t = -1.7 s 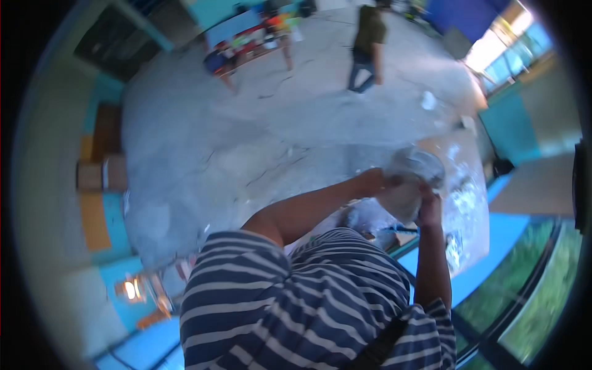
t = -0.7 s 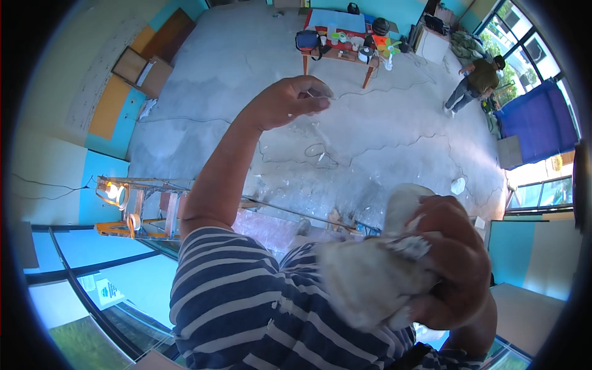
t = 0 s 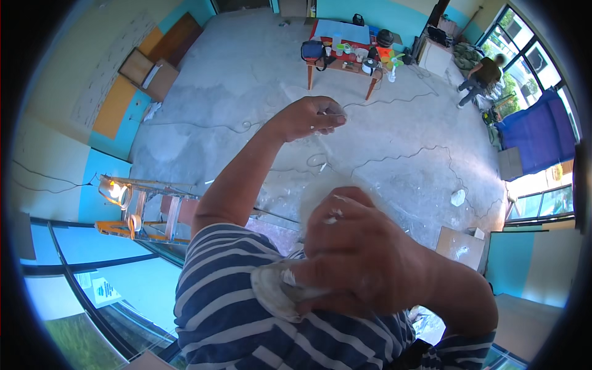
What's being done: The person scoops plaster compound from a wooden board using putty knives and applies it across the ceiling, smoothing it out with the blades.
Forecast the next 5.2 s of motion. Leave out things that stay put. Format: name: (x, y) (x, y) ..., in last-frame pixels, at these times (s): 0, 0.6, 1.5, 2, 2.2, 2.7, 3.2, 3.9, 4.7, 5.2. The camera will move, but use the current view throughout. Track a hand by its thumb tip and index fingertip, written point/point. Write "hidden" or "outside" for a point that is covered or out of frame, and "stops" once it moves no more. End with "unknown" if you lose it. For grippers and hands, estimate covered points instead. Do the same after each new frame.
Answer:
plaster-stained white cloth: (301, 254) (350, 188) (331, 236) (297, 262) (373, 208) (379, 193) (368, 184) (385, 225) (314, 204) (439, 275)
left hand: (339, 121)/(338, 120) (363, 95)/(361, 92) (323, 69)/(323, 65) (316, 76)/(317, 72) (312, 76)/(312, 74) (325, 85)/(324, 84) (337, 87)/(334, 85) (337, 69)/(334, 67) (300, 132)/(294, 126) (318, 199)/(317, 186)
right hand: (314, 287)/(307, 261) (311, 263)/(304, 242) (319, 331)/(312, 320) (313, 347)/(285, 348) (338, 301)/(316, 293) (349, 299)/(325, 292) (348, 269)/(331, 258) (362, 309)/(356, 294) (296, 295)/(283, 293) (396, 258)/(395, 257)

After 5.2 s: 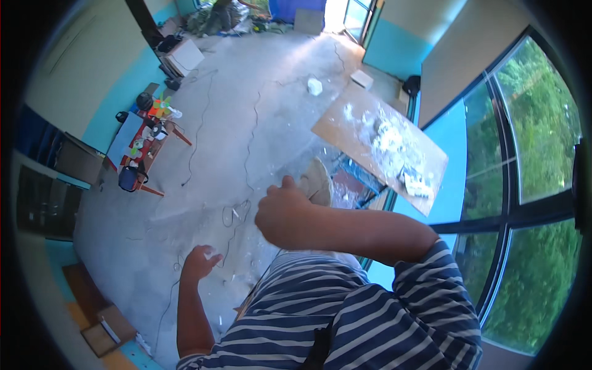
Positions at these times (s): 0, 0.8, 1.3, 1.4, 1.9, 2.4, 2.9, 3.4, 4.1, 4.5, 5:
plaster-stained white cloth: (315, 183) (292, 144) (337, 122) (338, 118) (330, 117) stops
wide putty knife with wooden grip: (415, 184) (415, 184) (415, 184) (415, 184) (415, 184) (402, 181) (404, 181) (412, 187) (370, 141) (317, 153) (229, 164)
smaller putty knife with wooden grip: (417, 189) (417, 189) (417, 189) (417, 189) (417, 189) (404, 187) (402, 185) (411, 191) (350, 147) (282, 158) (184, 245)
left hand: (219, 257)/(210, 252) (251, 231)/(242, 225) (271, 236)/(262, 234) (273, 236)/(263, 235) (281, 221)/(273, 220) (313, 201)/(307, 199) (355, 192)/(349, 189) (334, 198)/(327, 197) (350, 178)/(344, 165) (286, 183)/(289, 175) (177, 244)/(178, 238)
right hand: (270, 231)/(273, 228) (318, 149)/(312, 140) (325, 127)/(323, 119) (325, 127)/(321, 118) (346, 151)/(350, 148) (409, 194)/(408, 201) (408, 189)/(407, 192) (415, 189)/(411, 186) (371, 155)/(367, 155) (335, 162)/(327, 162) (254, 178)/(248, 163)

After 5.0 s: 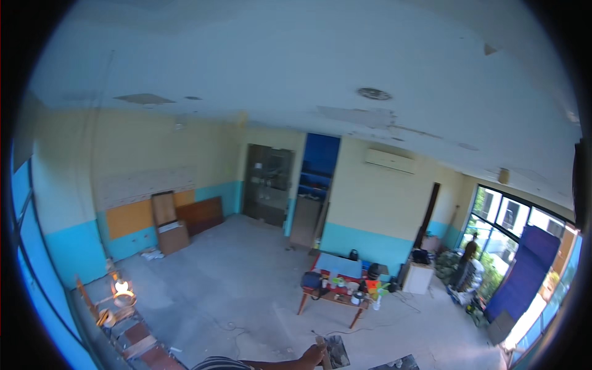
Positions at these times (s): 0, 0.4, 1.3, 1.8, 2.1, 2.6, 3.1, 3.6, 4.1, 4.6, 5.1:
wide putty knife with wooden grip: (398, 364) (357, 349) (376, 368) outside hidden hidden hidden hidden hidden hidden hidden
smaller putty knife with wooden grip: (334, 352) (276, 353) (290, 350) outside outside hidden hidden hidden hidden outside outside
left hand: (328, 346)/(330, 347) (273, 349)/(268, 353) (280, 352)/(274, 351) outside outside unknown
right hand: outside (358, 367)/(359, 360) outside outside unknown

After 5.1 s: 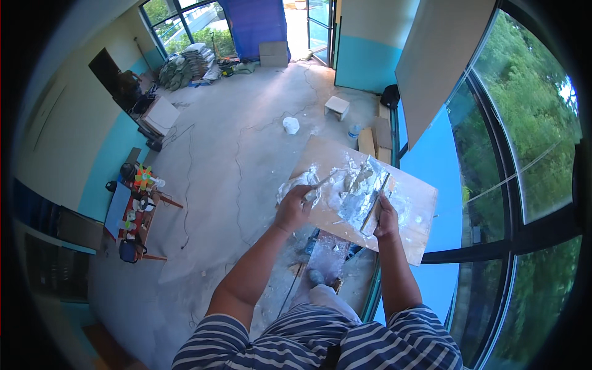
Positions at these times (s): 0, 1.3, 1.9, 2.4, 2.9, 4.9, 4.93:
wide putty knife with wooden grip: (364, 194) (364, 210) (370, 208) (327, 197) (300, 196) (196, 363) (196, 365)
smaller putty knife with wooden grip: (321, 184) (328, 182) (320, 192) (300, 175) (272, 181) (230, 317) (228, 323)
left hand: (313, 202)/(314, 190) (321, 161)/(331, 162) (316, 174)/(314, 174) (306, 190)/(305, 186) (286, 216)/(283, 205) (215, 367)/(207, 365) (218, 366)/(212, 366)
right hand: (380, 193)/(368, 189) (375, 200)/(362, 200) (385, 200)/(371, 198) (352, 192)/(334, 188) (324, 187)/(307, 185) (232, 300)/(225, 303) (228, 305)/(222, 308)

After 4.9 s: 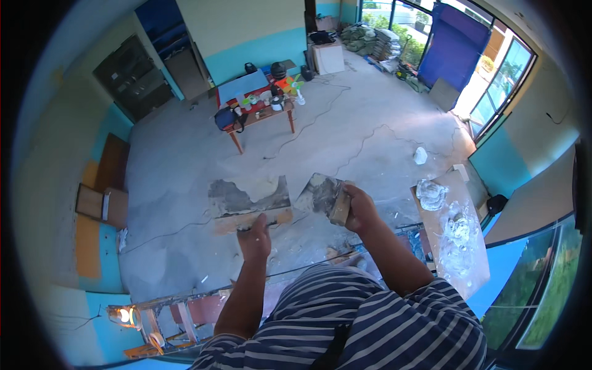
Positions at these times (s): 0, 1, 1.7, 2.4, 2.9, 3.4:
wide putty knife with wooden grip: (250, 203) (248, 225) (242, 213) (283, 227) (297, 212) (287, 210)
smaller putty knife with wooden grip: (324, 198) (286, 204) (304, 210) (332, 169) (313, 182) (315, 176)
left hand: (264, 222)/(263, 216) (248, 236)/(245, 226) (228, 205)/(241, 203) (263, 226)/(275, 213) (270, 210)/(284, 190) (263, 217)/(273, 202)
right hand: (345, 185)/(333, 184) (300, 187)/(291, 184) (314, 190)/(301, 196) (348, 173)/(338, 160) (329, 187)/(326, 177) (327, 181)/(325, 179)

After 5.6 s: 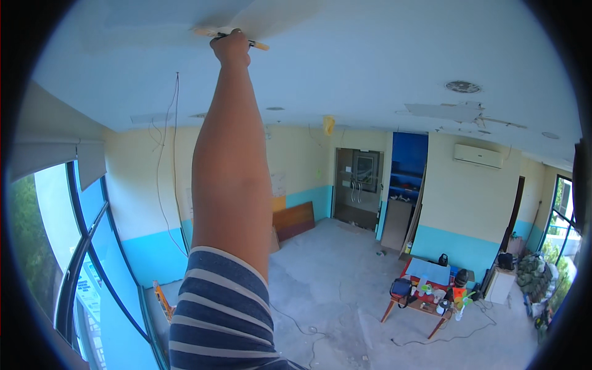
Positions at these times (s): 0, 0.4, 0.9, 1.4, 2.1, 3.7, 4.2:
wide putty knife with wooden grip: (231, 36) (280, 2) (277, 22) (275, 41) (215, 51) hidden (409, 319)
smaller putty knife with wooden grip: hidden hidden hidden hidden hidden outside (425, 346)
left hand: (242, 31)/(229, 35) outside outside (289, 35)/(274, 34) (227, 49)/(217, 51) (484, 19)/(461, 10) (405, 339)/(405, 331)
right hand: outside outside outside outside outside (455, 369)/(450, 364) (440, 343)/(432, 340)

